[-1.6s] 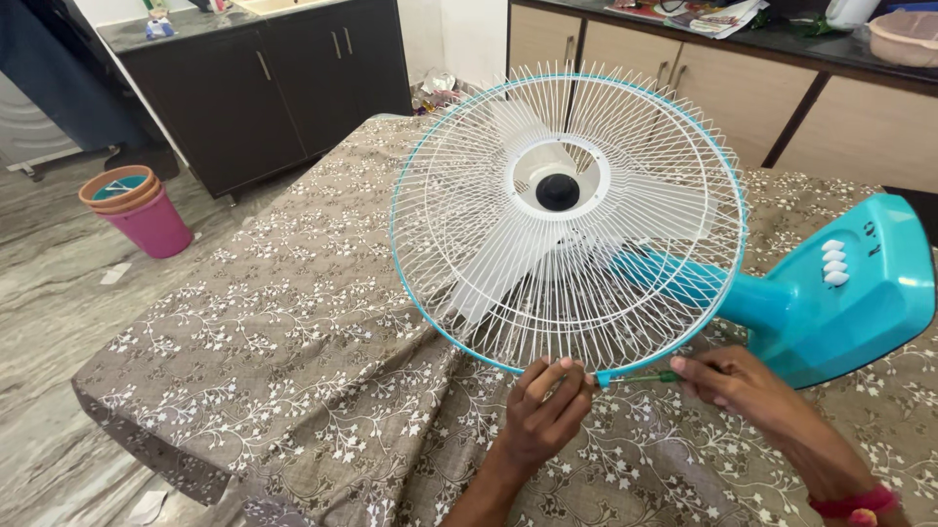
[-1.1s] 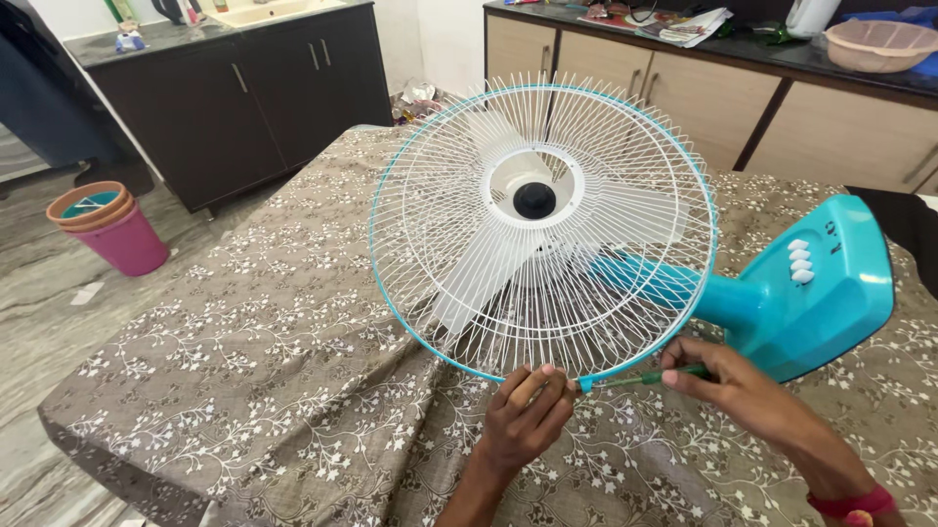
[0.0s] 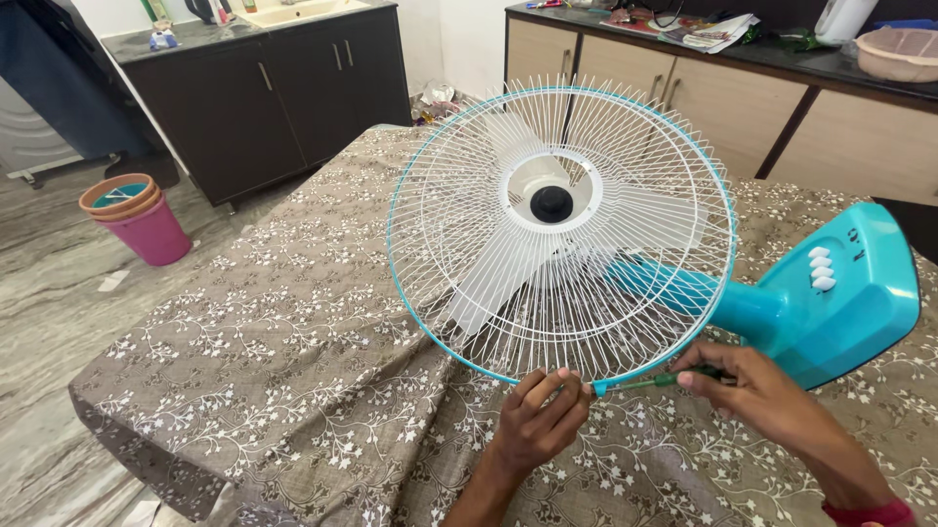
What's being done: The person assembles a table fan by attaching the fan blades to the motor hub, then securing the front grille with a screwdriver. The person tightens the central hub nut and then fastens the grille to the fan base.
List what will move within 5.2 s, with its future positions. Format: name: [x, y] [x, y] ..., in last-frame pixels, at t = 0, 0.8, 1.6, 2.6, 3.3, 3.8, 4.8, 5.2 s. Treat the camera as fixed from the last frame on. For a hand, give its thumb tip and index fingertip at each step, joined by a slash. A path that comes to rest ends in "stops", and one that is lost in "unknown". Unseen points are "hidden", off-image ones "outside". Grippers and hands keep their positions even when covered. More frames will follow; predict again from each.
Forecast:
right hand: [674, 375]/[682, 383] [675, 383]/[677, 380] [676, 378]/[668, 370] [681, 374]/[672, 372] [681, 363]/[707, 401] [680, 375]/[673, 370] [676, 377]/[674, 373] [684, 376]/[686, 370]

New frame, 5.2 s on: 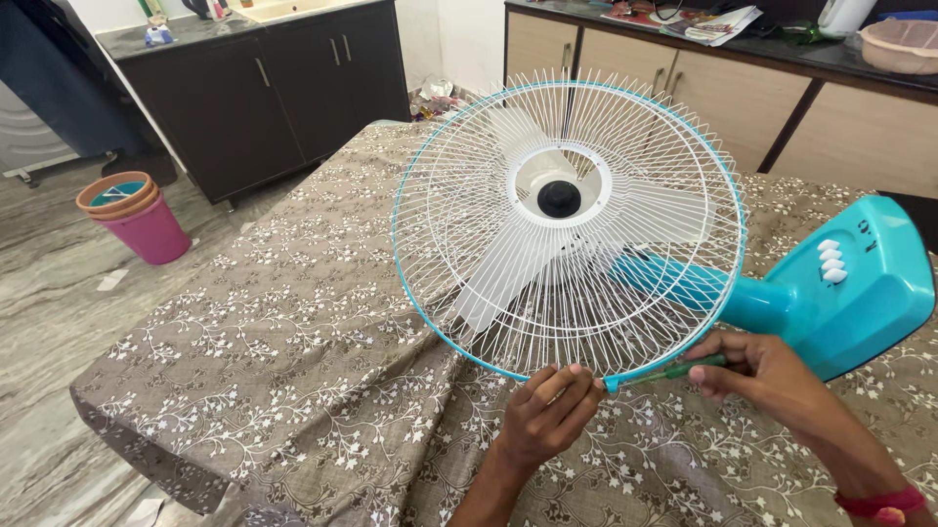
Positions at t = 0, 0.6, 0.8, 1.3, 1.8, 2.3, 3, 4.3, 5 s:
turquoise and white table fan: [616, 243] [617, 244] [616, 244] [614, 252] [611, 255] [612, 253] [616, 253] [619, 235] [558, 260]
green-handled screwdriver: [674, 370] [676, 377] [679, 378] [683, 394] [681, 396] [685, 403] [686, 406] [909, 385] [822, 450]
left hand: [602, 387]/[596, 387] [603, 388]/[592, 392] [602, 387]/[591, 389] [614, 401]/[597, 411] [611, 411]/[601, 414] [617, 411]/[603, 419] [626, 416]/[606, 421] [552, 344]/[546, 339] [650, 411]/[637, 372]
right hand: [690, 373]/[691, 367] [689, 378]/[692, 372] [689, 382]/[695, 370] [696, 400]/[694, 381] [686, 387]/[691, 392] [681, 406]/[682, 397] [668, 404]/[680, 417] [834, 356]/[921, 320] [731, 455]/[830, 386]

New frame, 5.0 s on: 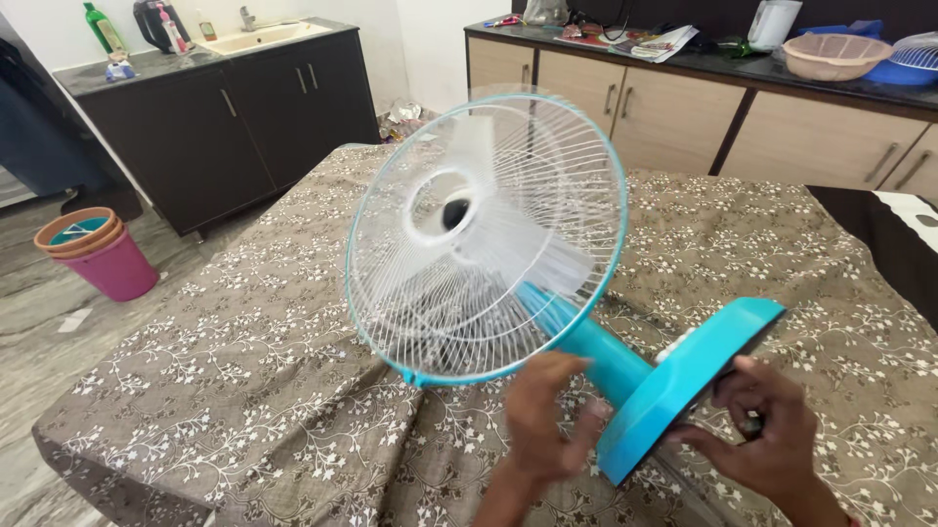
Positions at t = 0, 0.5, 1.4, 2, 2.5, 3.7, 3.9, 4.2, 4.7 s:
turquoise and white table fan: [510, 266] [493, 281] [488, 271] [491, 278] [492, 278] [489, 284] [487, 279] [480, 283] [489, 276]
green-handled screwdriver: [750, 422] [743, 417] [754, 414] [827, 394] [742, 439] [678, 450] stops
left hand: [596, 399]/[583, 364] [677, 427]/[667, 362] [673, 372]/[660, 319] [694, 405]/[675, 347] [654, 429]/[647, 367] [648, 419]/[623, 345] [648, 422]/[618, 343] [649, 422]/[601, 352] [632, 421]/[597, 365]
right hand: [677, 436]/[751, 363] [679, 431]/[752, 356] [754, 426]/[748, 414] [817, 397]/[819, 374] [741, 450]/[732, 428] [694, 471]/[689, 434] [698, 473]/[689, 437] [691, 480]/[683, 434] [699, 475]/[700, 446]

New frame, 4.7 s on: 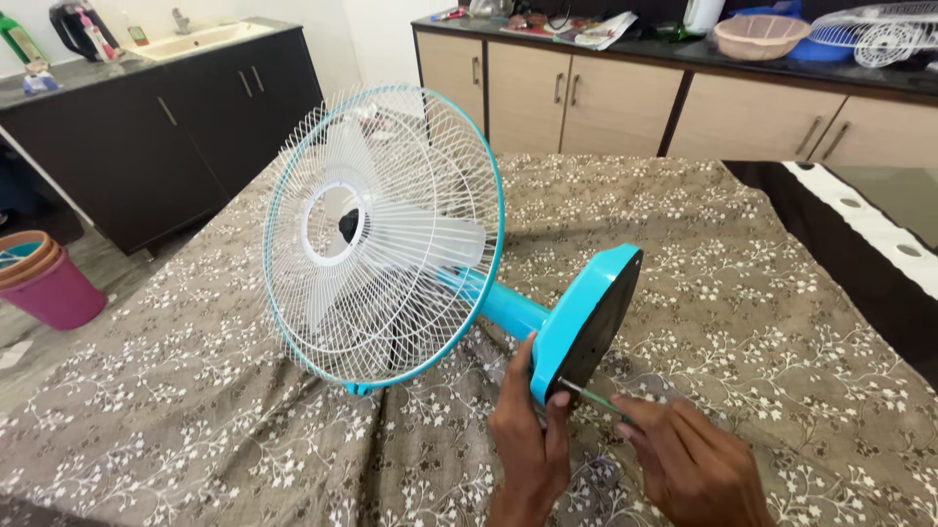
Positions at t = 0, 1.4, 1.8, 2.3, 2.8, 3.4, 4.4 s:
turquoise and white table fan: [418, 261] [416, 271] [413, 271] [402, 267] [396, 269] [426, 274] [420, 286]
green-handled screwdriver: [607, 405] [604, 410] [608, 410] [607, 412] [602, 417] [590, 422] [576, 417]
left hand: [558, 381]/[526, 334] [553, 388]/[531, 341] [554, 385]/[531, 342] [562, 388]/[532, 343] [558, 394]/[530, 348] [547, 399]/[528, 352] [546, 397]/[516, 354]
right hand: [626, 424]/[624, 397] [615, 428]/[611, 400] [613, 437]/[607, 399] [621, 438]/[608, 393] [616, 440]/[604, 396] [602, 447]/[598, 405] [589, 442]/[595, 413]

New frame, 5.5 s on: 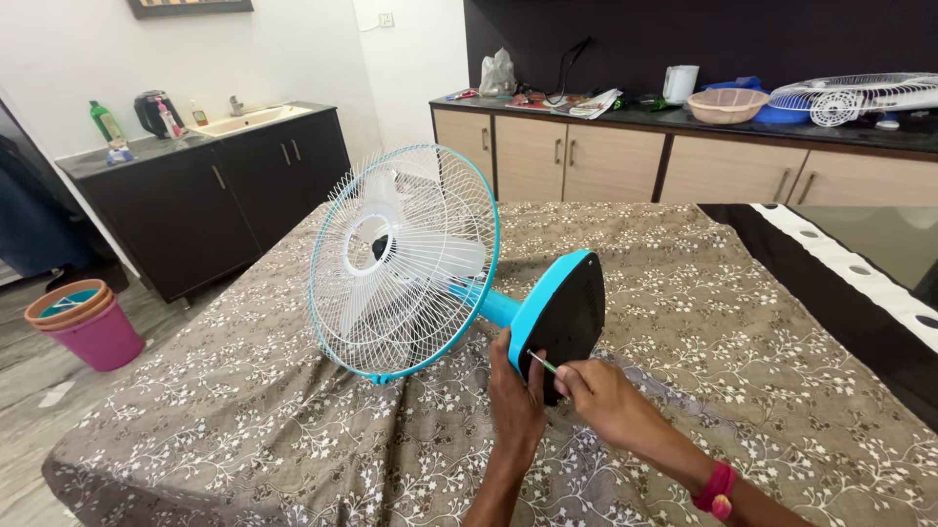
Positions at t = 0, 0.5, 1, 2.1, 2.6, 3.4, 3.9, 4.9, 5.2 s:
green-handled screwdriver: [554, 370] [555, 384] [629, 292] [630, 282] stops
left hand: [538, 351]/[513, 326] [541, 364]/[508, 336] [554, 385]/[524, 353] [586, 321]/[583, 254] [586, 303]/[586, 255] [582, 312]/[593, 247] [579, 315]/[594, 249] stops
right hand: [560, 364]/[572, 393] [561, 373]/[566, 396] [635, 305]/[625, 296] [631, 293]/[625, 274] [636, 294]/[632, 279] [634, 292]/[629, 274] [635, 295]/[632, 276] [632, 291]/[630, 274] [633, 286]/[629, 291]

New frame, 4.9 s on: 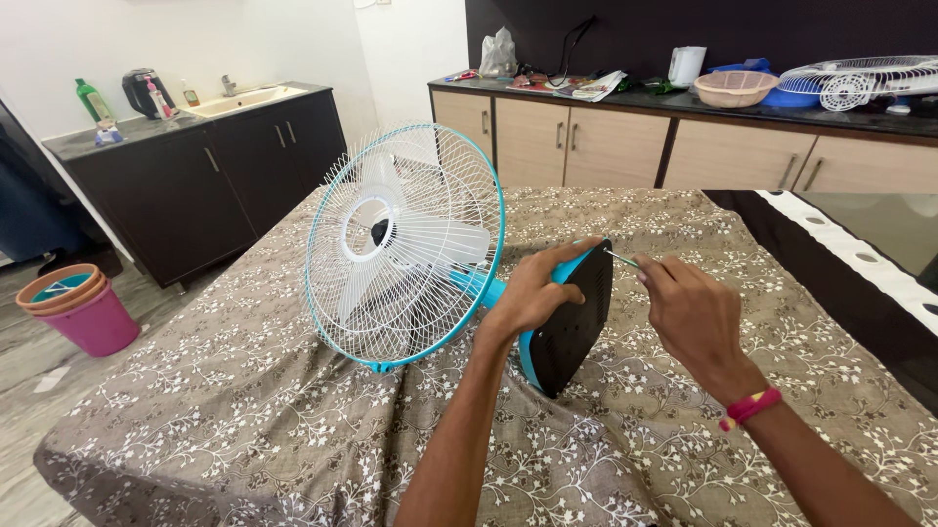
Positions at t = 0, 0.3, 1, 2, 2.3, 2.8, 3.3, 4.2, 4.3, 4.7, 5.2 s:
green-handled screwdriver: [636, 265] [635, 269] [637, 276] [630, 359] [590, 402] [582, 412] [584, 416] [576, 415] [574, 415] [577, 420] [628, 358]
left hand: [579, 303]/[598, 238] [578, 306]/[601, 238] [576, 300]/[596, 235] [567, 377]/[533, 346] [569, 369]/[537, 349] [557, 368]/[530, 358] [555, 370]/[529, 357] [550, 366]/[533, 360] [550, 367]/[533, 360] [544, 366]/[529, 357] [549, 368]/[526, 363]
right hand: [638, 277]/[636, 259] [638, 272]/[634, 276] [646, 266]/[639, 291] [631, 367]/[626, 356] [598, 410]/[591, 396] [588, 422]/[589, 410] [591, 427]/[587, 413] [585, 421]/[583, 431] [585, 420]/[585, 436] [582, 413]/[581, 429] [626, 365]/[622, 357]

